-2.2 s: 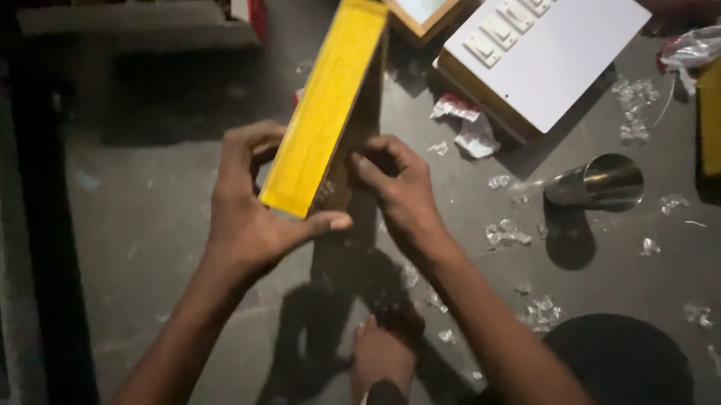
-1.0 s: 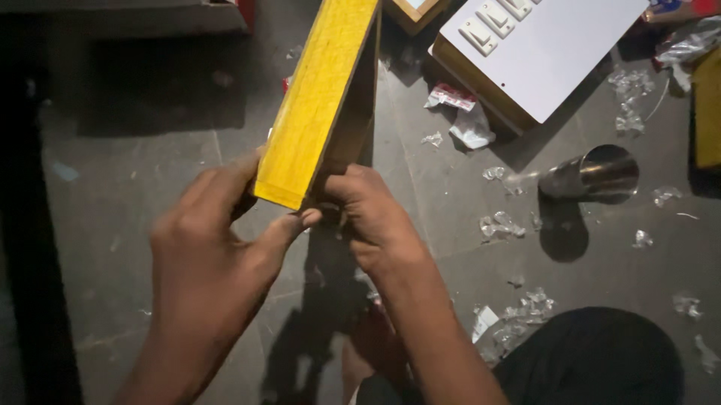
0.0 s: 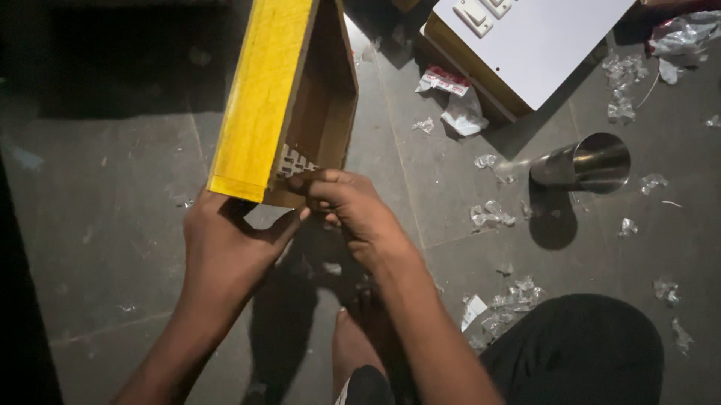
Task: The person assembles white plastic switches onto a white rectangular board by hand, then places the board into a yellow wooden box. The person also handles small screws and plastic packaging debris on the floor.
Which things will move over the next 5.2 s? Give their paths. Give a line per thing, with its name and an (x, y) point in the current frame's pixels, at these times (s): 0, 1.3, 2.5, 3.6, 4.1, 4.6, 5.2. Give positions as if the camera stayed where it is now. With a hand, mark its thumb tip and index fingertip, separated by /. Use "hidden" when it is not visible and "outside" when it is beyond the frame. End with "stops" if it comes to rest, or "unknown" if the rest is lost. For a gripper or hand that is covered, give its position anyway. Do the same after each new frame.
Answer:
yellow wooden switch box: (287, 96) (302, 96) (299, 114) (302, 125) (301, 113) stops
right hand: (310, 190)/(298, 186) (318, 191)/(299, 192) (452, 209)/(455, 206) (339, 191)/(336, 185) (317, 191)/(306, 189) (314, 192)/(300, 193) (316, 189)/(306, 188)

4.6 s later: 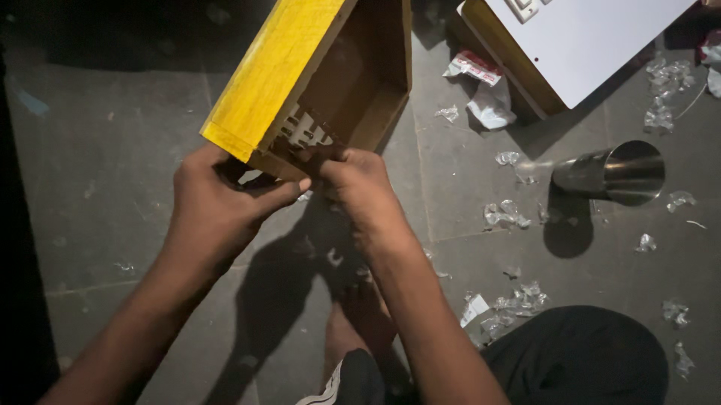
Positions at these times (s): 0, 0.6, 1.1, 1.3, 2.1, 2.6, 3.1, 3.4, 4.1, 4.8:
right hand: (321, 165)/(307, 165) (323, 163)/(313, 161) (323, 172)/(311, 172) (322, 173)/(312, 168) (313, 178)/(308, 168) (318, 178)/(307, 182) (320, 183)/(310, 179) (321, 178)/(309, 177) (324, 178)/(311, 168) (333, 180)/(308, 170)

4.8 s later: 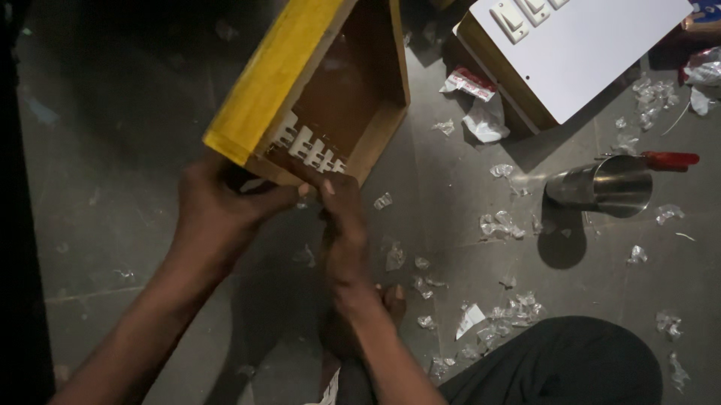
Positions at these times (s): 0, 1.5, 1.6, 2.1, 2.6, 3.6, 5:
left hand: (304, 193)/(275, 155) (303, 192)/(283, 166) (305, 193)/(283, 165) (307, 190)/(287, 163) stops

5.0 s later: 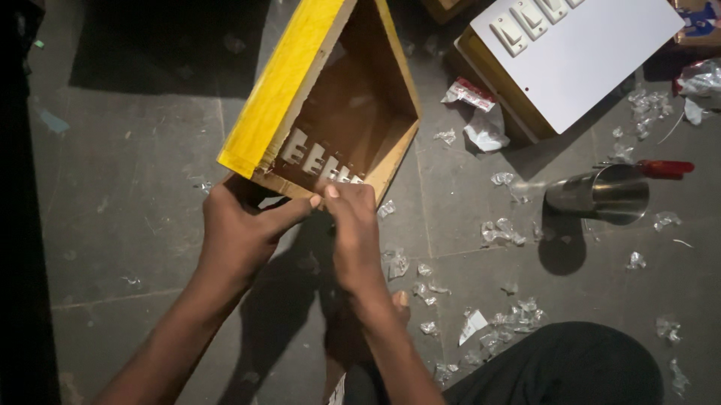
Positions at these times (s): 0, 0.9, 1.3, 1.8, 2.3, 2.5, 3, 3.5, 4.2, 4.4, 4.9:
yellow wooden switch box: (323, 99) (335, 104) (336, 105) (342, 105) (346, 110) (351, 108) (357, 112) (344, 112) (350, 109) (350, 113) (350, 115)
left hand: (310, 204)/(293, 175) (312, 202)/(295, 171) (313, 205)/(292, 172) (315, 206)/(298, 172) (319, 211)/(297, 177) (319, 208)/(300, 170) (319, 211)/(301, 165) stops
right hand: (334, 193)/(318, 183) (327, 201)/(320, 198) (333, 202)/(320, 197) (326, 208)/(315, 203) (328, 203)/(326, 205) (332, 208)/(326, 206) (340, 211)/(330, 209) (359, 205)/(341, 201) (361, 199)/(336, 207) (358, 197)/(339, 206) (354, 205)/(331, 202)

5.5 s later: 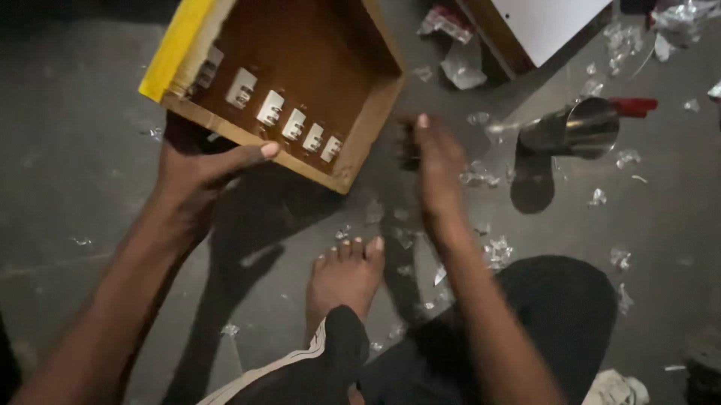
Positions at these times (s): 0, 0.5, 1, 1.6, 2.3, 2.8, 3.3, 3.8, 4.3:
yellow wooden switch box: (276, 70) (288, 76) (285, 75) (274, 82) (280, 71) (307, 79) (320, 79) (317, 74) (307, 65)
left hand: (270, 152)/(232, 92) (241, 100)/(233, 68) (370, 244)/(360, 233) (197, 84)/(170, 48) (233, 100)/(237, 96) (285, 141)/(292, 125) (297, 148)/(300, 135) (299, 142)/(306, 126) (316, 169)/(316, 158)
right hand: (418, 125)/(396, 130) (439, 182)/(442, 179) (457, 227)/(455, 210) (401, 262)/(394, 253) (234, 203)/(224, 190) (236, 216)/(241, 193) (260, 226)/(262, 209) (388, 193)/(395, 179) (375, 155)/(377, 149)

